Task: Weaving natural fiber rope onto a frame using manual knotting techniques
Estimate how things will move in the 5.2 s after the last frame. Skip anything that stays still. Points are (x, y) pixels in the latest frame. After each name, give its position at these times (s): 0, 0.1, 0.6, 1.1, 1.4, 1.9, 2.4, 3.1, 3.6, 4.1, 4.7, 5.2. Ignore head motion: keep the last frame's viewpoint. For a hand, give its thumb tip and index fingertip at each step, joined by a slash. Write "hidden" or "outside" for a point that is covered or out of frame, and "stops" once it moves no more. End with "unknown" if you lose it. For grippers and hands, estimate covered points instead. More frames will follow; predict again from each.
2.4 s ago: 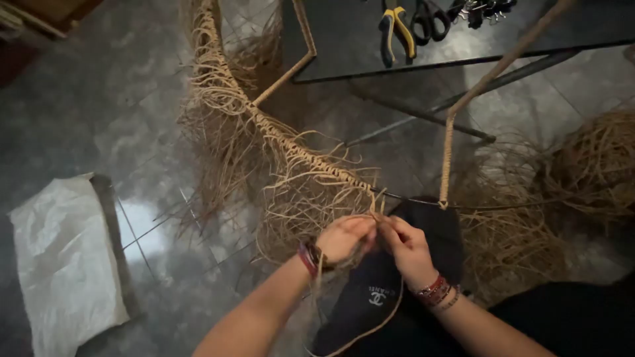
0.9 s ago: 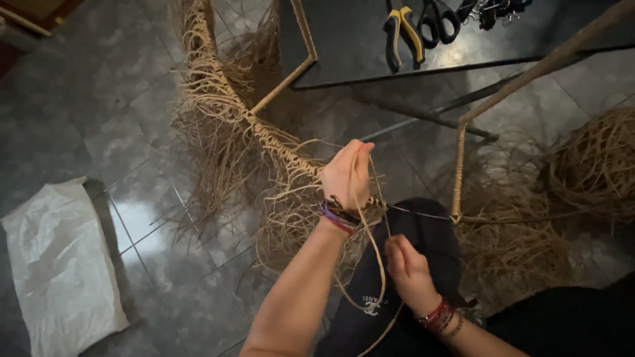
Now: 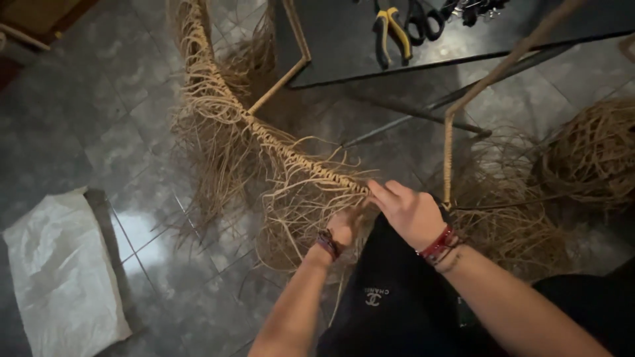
tan fiber rope strand: hidden hidden hidden hidden hidden (490, 288) (502, 276) (501, 290) (504, 294) (514, 283) (611, 265) (539, 275)
left hand: (363, 213)/(367, 207) (369, 225)/(372, 210) (541, 306)/(563, 299) (553, 217)/(579, 232) (526, 236)/(528, 252) (545, 232)/(544, 243) (483, 230)/(483, 240) (491, 286)/(486, 297) (550, 243)/(547, 257) (502, 261)/(491, 271) (606, 268)/(588, 269) (589, 269)/(589, 256)
right hand: (373, 197)/(369, 185) (374, 199)/(368, 183) (514, 298)/(517, 281) (584, 252)/(576, 267) (559, 250)/(533, 250) (482, 331)/(490, 353) (590, 274)/(564, 270) (592, 260)/(585, 255) (493, 310)/(482, 302) outside outside/(609, 235) (518, 288)/(505, 268)

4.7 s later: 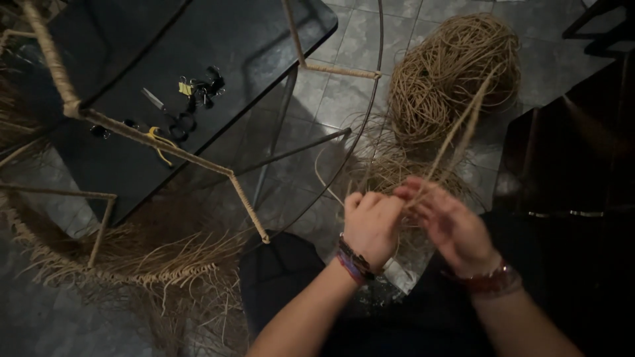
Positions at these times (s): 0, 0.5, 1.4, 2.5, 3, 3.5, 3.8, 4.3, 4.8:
tan fiber rope strand: (412, 201) (394, 234) (394, 256) (375, 259) (345, 238) (338, 254) (330, 274) (304, 279) (345, 243)
left hand: (405, 208)/(400, 215) (393, 217)/(407, 200) (374, 271)/(377, 263) (372, 241)/(398, 228) (257, 230)/(274, 213) (300, 287)/(308, 283) (281, 317)/(241, 278) (265, 320)/(257, 319) (336, 258)/(334, 265)
right hand: (434, 191)/(407, 178) (397, 251)/(385, 240) (435, 185)/(423, 200) (384, 252)/(386, 230) (420, 244)/(429, 255) (390, 240)/(398, 245) (384, 250)/(388, 249) (351, 264)/(364, 258) (360, 231)/(356, 225)

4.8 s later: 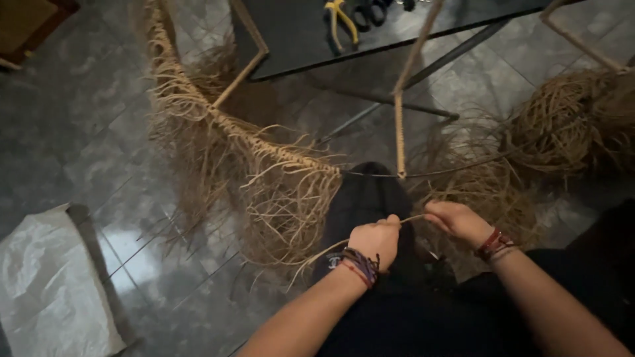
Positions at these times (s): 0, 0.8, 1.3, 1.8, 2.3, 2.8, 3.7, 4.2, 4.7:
tan fiber rope strand: (409, 219) (397, 236) (377, 230) (370, 231) (370, 191) (383, 197) (374, 202) (377, 206) (369, 203)
left hand: (397, 228)/(390, 232) (377, 251)/(368, 248) (335, 243)/(327, 248) (327, 232)/(323, 195) (376, 195)/(360, 177) (385, 231)/(385, 229) (365, 233)/(366, 252) (390, 272)/(386, 295) (383, 219)/(392, 232)
right hand: (426, 217)/(423, 209) (421, 248)/(421, 239) (446, 238)/(439, 231) (417, 221)/(407, 219) (368, 170)/(374, 171) (392, 233)/(385, 215) (382, 213)/(378, 211) (385, 203)/(381, 207) (378, 202)/(366, 209)

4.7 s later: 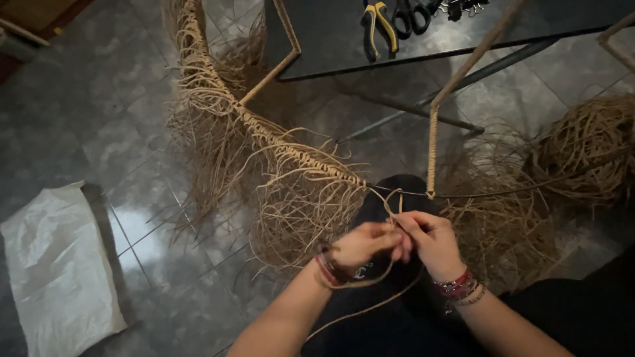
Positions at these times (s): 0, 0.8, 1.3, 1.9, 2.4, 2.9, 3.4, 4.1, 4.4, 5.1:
tan fiber rope strand: (391, 216) (377, 223) (374, 223) (374, 218) (374, 207) (378, 195) (376, 196) (376, 189) (379, 194) hidden
left hand: (404, 235)/(412, 248) (386, 284)/(394, 287) (376, 292)/(365, 298) (375, 268)/(371, 274) (373, 219)/(366, 217) (368, 157)/(367, 164) (360, 148)/(360, 152) (350, 202)/(352, 197) (319, 214)/(322, 215) (537, 262)/(541, 246)
right hand: (399, 216)/(387, 221) (386, 215)/(381, 232) (379, 215)/(375, 234) (376, 212)/(369, 225) (378, 223)/(369, 225) (391, 227)/(379, 237) (385, 236)/(378, 247) (372, 190)/(379, 183) (380, 198)/(376, 179) (559, 296)/(557, 282)

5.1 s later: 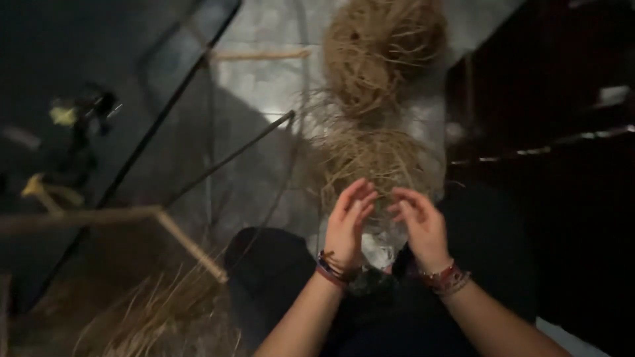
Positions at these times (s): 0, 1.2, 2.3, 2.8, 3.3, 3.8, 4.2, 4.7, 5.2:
tan fiber rope strand: hidden (388, 239) (365, 261) (390, 290) (366, 234) (347, 243) (352, 216) (356, 241) (354, 239)
left hand: (360, 201)/(362, 182) (349, 264)/(361, 252) (355, 192)/(363, 211) (324, 218)/(335, 228) (341, 204)/(348, 207) (328, 194)/(338, 195) (340, 202)/(357, 212) (330, 217)/(338, 219) (314, 216)/(321, 205)
right hand: (401, 203)/(396, 192) (433, 156)/(421, 164) (363, 286)/(369, 290) (425, 195)/(408, 211) (356, 240)/(341, 199) (384, 181)/(369, 203) (365, 218)/(361, 230) (382, 242)/(374, 250) (389, 248)/(373, 249)

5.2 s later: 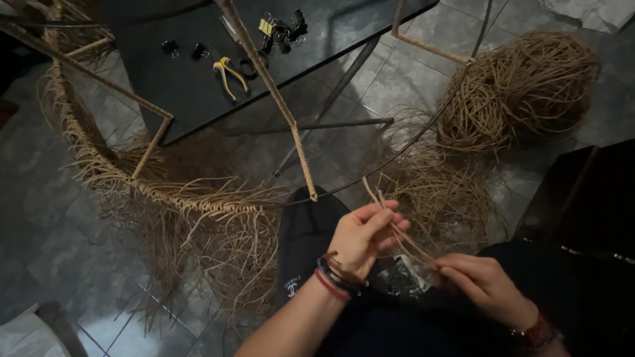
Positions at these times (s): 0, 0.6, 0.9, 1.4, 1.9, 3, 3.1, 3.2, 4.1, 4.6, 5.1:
tan fiber rope strand: (415, 248) (407, 252) (395, 258) (354, 255) (322, 253) (315, 242) (313, 238) (310, 238) (310, 205) (314, 218) (315, 215)
left hand: (390, 211)/(397, 205) (355, 208)/(340, 186) (401, 271)/(400, 238) (351, 301)/(313, 226) (306, 285)/(276, 239) (269, 263)/(268, 263) (266, 264)/(266, 262) (261, 263)/(263, 266) (320, 215)/(300, 194) (319, 249)/(319, 251) (297, 198)/(288, 199)
right hand: (443, 271)/(426, 266) (449, 266)/(444, 263) (403, 270)/(394, 255) (381, 258)/(393, 252) (363, 251)/(372, 243) (371, 232)/(370, 231) (373, 226)/(364, 223) (366, 225)/(365, 224) (308, 195)/(320, 198) (333, 247)/(328, 226) (330, 220)/(329, 222)

